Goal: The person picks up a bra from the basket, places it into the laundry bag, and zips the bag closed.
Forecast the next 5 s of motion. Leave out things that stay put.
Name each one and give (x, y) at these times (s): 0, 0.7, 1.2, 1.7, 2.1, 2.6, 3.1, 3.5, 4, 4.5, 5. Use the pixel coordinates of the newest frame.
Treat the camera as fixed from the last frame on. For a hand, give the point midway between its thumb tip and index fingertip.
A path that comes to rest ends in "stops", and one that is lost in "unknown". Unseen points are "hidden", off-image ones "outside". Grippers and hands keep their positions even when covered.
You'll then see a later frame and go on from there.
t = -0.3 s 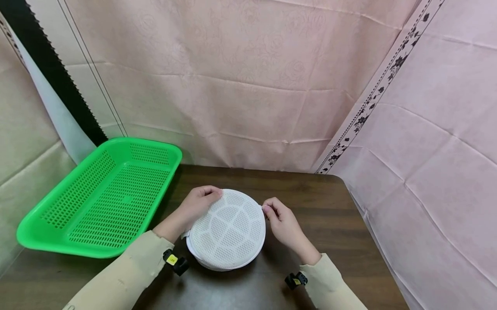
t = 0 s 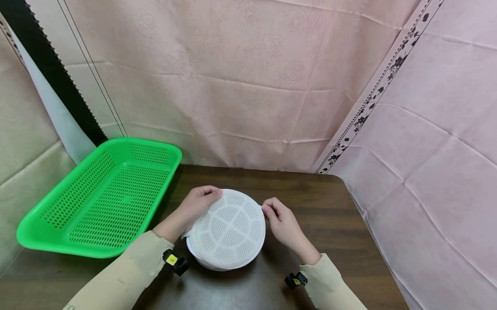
white round mesh laundry bag: (226, 230) (225, 226) (225, 224) (224, 221) (226, 221) (225, 216) (225, 216) (225, 213) (224, 210) stops
left hand: (221, 193) (218, 190) (215, 188) (211, 186) (212, 186) (206, 183) (205, 182) (202, 181) (199, 178) (196, 179) (196, 180)

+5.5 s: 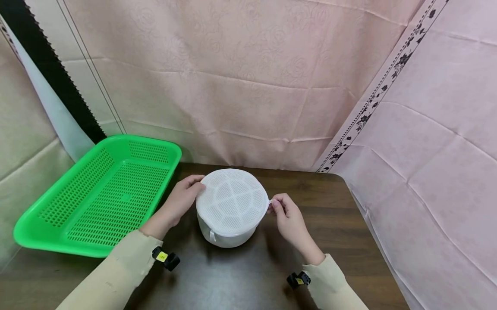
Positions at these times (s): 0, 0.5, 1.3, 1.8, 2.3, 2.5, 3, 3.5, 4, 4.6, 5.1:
white round mesh laundry bag: (231, 208) (231, 209) (229, 215) (223, 207) (225, 212) (224, 212) (224, 211) (223, 209) (224, 206) (222, 204) (218, 201)
left hand: (205, 180) (218, 186) (219, 192) (211, 185) (214, 188) (211, 186) (204, 181) (201, 180) (199, 180) (191, 183) (186, 185)
right hand: (270, 203) (266, 203) (263, 207) (265, 210) (256, 206) (257, 209) (257, 213) (256, 215) (255, 217) (251, 221) (245, 223)

